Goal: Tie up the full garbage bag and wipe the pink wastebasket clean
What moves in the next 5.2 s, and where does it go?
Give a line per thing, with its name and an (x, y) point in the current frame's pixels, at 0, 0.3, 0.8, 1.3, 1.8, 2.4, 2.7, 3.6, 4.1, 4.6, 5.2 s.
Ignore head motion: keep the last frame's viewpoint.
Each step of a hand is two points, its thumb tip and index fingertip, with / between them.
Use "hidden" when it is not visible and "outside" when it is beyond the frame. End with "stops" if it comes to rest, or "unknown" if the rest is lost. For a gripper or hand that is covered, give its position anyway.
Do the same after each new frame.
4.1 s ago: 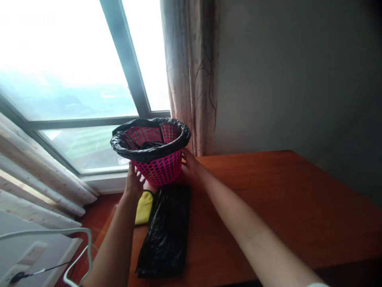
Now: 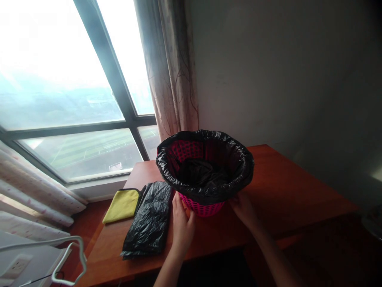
left hand: (191, 207)/(183, 189) (190, 207)/(180, 191) (165, 178)/(166, 173) (161, 152)/(163, 153) (159, 161)/(162, 159) (159, 173)/(163, 173) (163, 179)/(167, 184) (164, 187)/(170, 192) (169, 192)/(175, 200) (171, 194)/(177, 203) (146, 163)/(155, 168)
right hand: (226, 197)/(224, 189) (228, 200)/(224, 191) (245, 179)/(240, 177) (255, 163)/(248, 165) (255, 167)/(248, 169) (254, 177)/(246, 182) (253, 182)/(245, 191) (254, 186)/(246, 196) (247, 191)/(239, 201) (245, 192)/(238, 203) (264, 170)/(254, 179)

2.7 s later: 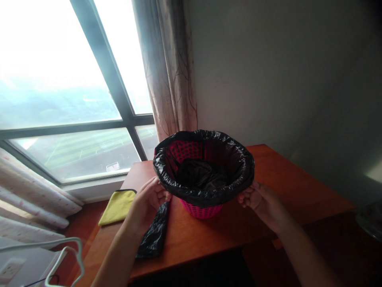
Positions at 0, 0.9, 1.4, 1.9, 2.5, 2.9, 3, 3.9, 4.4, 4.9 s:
black garbage bag with red drawstrings: (204, 171) (204, 171) (204, 171) (204, 171) (204, 166) (204, 165) (204, 165) (199, 162) (199, 161) (201, 150)
left hand: (162, 180)/(166, 185) (162, 188)/(168, 193) (168, 193)/(174, 202) (170, 195)/(175, 204) (144, 163)/(153, 168) (155, 147)/(158, 153) (160, 149)/(162, 151) (146, 136)/(148, 143) (156, 126)/(155, 124) unknown
right hand: (253, 182)/(245, 191) (254, 187)/(246, 197) (248, 192)/(239, 202) (245, 193)/(238, 204) (265, 171)/(255, 180) (257, 151)/(249, 159) (249, 154)/(245, 160) (247, 124)/(244, 128) (241, 122)/(239, 127) (244, 4)/(234, 8)

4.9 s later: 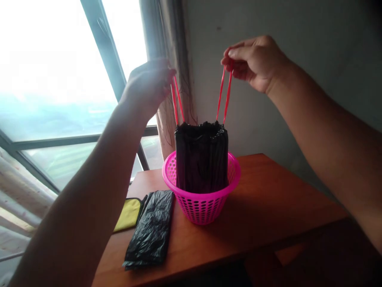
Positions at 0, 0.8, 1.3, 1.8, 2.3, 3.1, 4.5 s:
black garbage bag with red drawstrings: (202, 159) (205, 160) (206, 160) (201, 164) (199, 167) (203, 167) (204, 170)
right hand: (232, 52)/(225, 54) (198, 85)/(193, 82) (183, 67)/(194, 87) (175, 84)/(179, 88) (195, 107)/(195, 104) (199, 102)/(198, 103) (200, 138)/(209, 146)

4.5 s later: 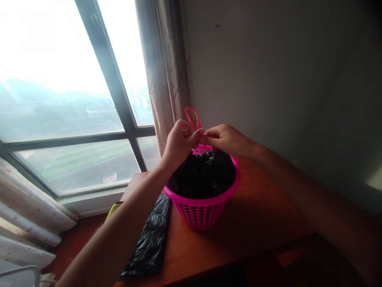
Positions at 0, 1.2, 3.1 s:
black garbage bag with red drawstrings: (202, 174) (202, 175) (198, 165)
left hand: (204, 130)/(192, 131) (205, 146)/(198, 147) (138, 105)/(140, 103)
right hand: (197, 140)/(207, 148) (200, 140)/(211, 148) (230, 104)/(230, 103)

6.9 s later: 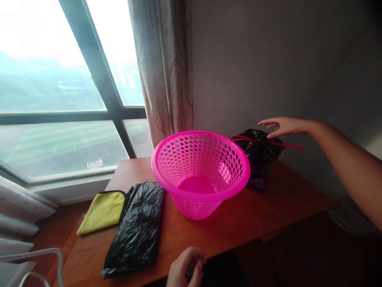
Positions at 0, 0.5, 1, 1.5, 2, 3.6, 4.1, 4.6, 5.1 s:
yellow cloth with dark trim: (103, 212) (103, 212) (103, 212) (103, 212) (103, 212) (124, 232) (194, 256) (232, 250) (204, 188)
right hand: (268, 129)/(265, 121) (242, 199)/(241, 183) (215, 203)/(222, 184) (222, 208)/(218, 205) (221, 209)/(216, 206) (216, 214)/(212, 210) (212, 260)/(220, 233) (244, 232)/(236, 222) (221, 188)/(206, 178)

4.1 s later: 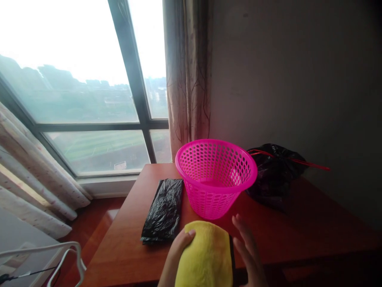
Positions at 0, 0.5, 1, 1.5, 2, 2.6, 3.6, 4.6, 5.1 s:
yellow cloth with dark trim: (205, 257) (243, 258) (219, 192) (224, 189) (220, 191) (212, 192) (211, 193) (220, 195) (207, 197)
left hand: (192, 237)/(197, 232) (217, 244)/(222, 251) (216, 246)/(218, 258) (198, 193)/(200, 189) (200, 188)/(199, 186) (199, 188)/(199, 189) (191, 183)/(192, 184) (177, 166)/(176, 168) (189, 185)/(189, 187)
right hand: (222, 267)/(231, 239) (254, 240)/(246, 230) (232, 195)/(219, 184) (238, 199)/(225, 187) (244, 209)/(225, 197) (211, 198)/(219, 193) (211, 201)/(213, 190) (219, 206)/(228, 195) (202, 206)/(217, 199)

